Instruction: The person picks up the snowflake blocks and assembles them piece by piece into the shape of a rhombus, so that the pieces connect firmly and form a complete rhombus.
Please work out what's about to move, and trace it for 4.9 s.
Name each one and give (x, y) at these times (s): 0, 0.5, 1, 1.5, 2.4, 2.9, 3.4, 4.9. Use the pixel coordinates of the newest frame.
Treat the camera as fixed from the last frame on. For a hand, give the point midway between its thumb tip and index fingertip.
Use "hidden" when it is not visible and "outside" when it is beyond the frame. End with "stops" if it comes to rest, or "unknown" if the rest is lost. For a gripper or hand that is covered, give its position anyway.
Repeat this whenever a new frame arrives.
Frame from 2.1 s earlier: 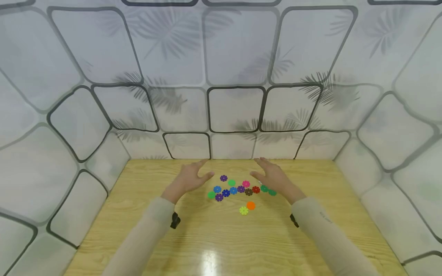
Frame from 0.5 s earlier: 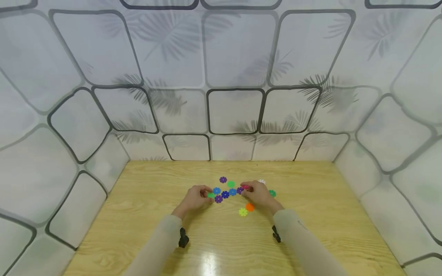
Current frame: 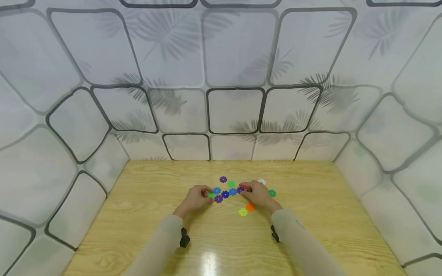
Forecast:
light green snowflake block: (211, 195) (210, 195) (211, 195) (209, 193) (209, 184) (217, 179) (221, 177) (224, 176)
purple snowflake block: (240, 190) (240, 190) (241, 191) (242, 191) (242, 184) (240, 179) (234, 177) (230, 176)
left hand: (214, 196) (212, 195) (213, 196) (212, 193) (211, 183) (218, 178) (222, 175) (226, 175)
right hand: (239, 189) (240, 190) (240, 191) (241, 191) (243, 184) (240, 178) (235, 176) (231, 174)

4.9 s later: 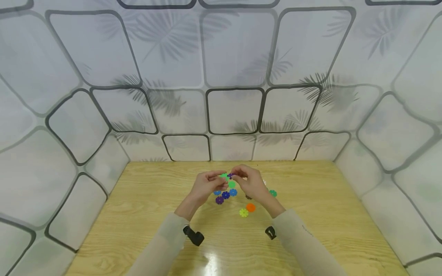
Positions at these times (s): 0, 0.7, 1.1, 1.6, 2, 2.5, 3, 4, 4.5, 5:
orange snowflake block: (251, 208) (251, 208) (251, 208) (251, 208) (249, 207) (249, 206) (250, 205) (241, 182) (238, 178) (235, 178)
right hand: (231, 175) (234, 176) (241, 189) (248, 199) (249, 203) (249, 206) (250, 204) (241, 179) (238, 175) (236, 174)

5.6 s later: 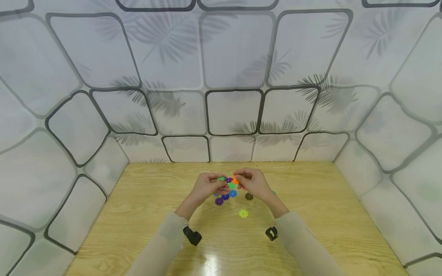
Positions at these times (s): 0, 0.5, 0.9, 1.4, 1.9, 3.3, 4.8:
brown snowflake block: (249, 196) (249, 196) (249, 196) (249, 196) (249, 196) (249, 195) (245, 188)
right hand: (234, 176) (234, 177) (233, 177) (237, 176) (245, 184) (247, 195) (244, 187)

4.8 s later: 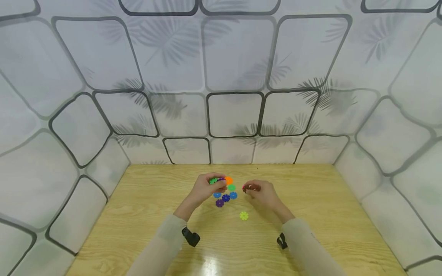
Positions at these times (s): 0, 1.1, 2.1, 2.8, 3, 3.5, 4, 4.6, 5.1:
brown snowflake block: (245, 189) (238, 180) (236, 180) (235, 179) (235, 181) (235, 181) (232, 178) (229, 176) (229, 176)
right hand: (245, 188) (238, 178) (235, 177) (235, 177) (235, 178) (237, 177) (246, 180) (253, 190) (256, 192)

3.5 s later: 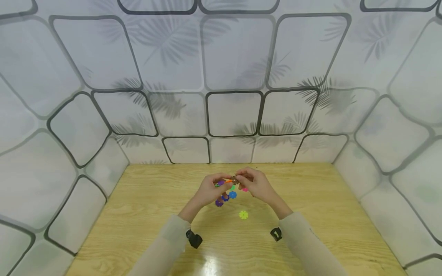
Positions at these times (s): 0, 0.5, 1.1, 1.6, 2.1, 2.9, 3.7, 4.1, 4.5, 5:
red snowflake block: (254, 194) (254, 194) (254, 194) (255, 193) (255, 193) (254, 194) (249, 181) (244, 177) (239, 175) (236, 175)
right hand: (237, 177) (245, 179) (253, 189) (255, 192) (254, 193) (255, 194) (251, 181) (246, 177) (241, 175) (238, 176)

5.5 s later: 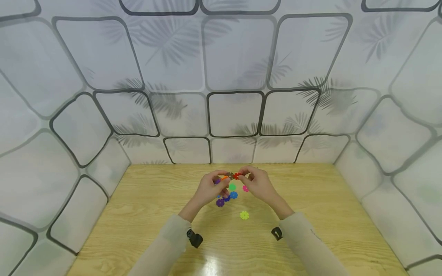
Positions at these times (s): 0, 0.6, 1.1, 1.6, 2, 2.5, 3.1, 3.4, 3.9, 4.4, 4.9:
right hand: (238, 176) (238, 175) (237, 174) (237, 176) (241, 174) (261, 182) (266, 190) (265, 191) (265, 192) (265, 191) (264, 184)

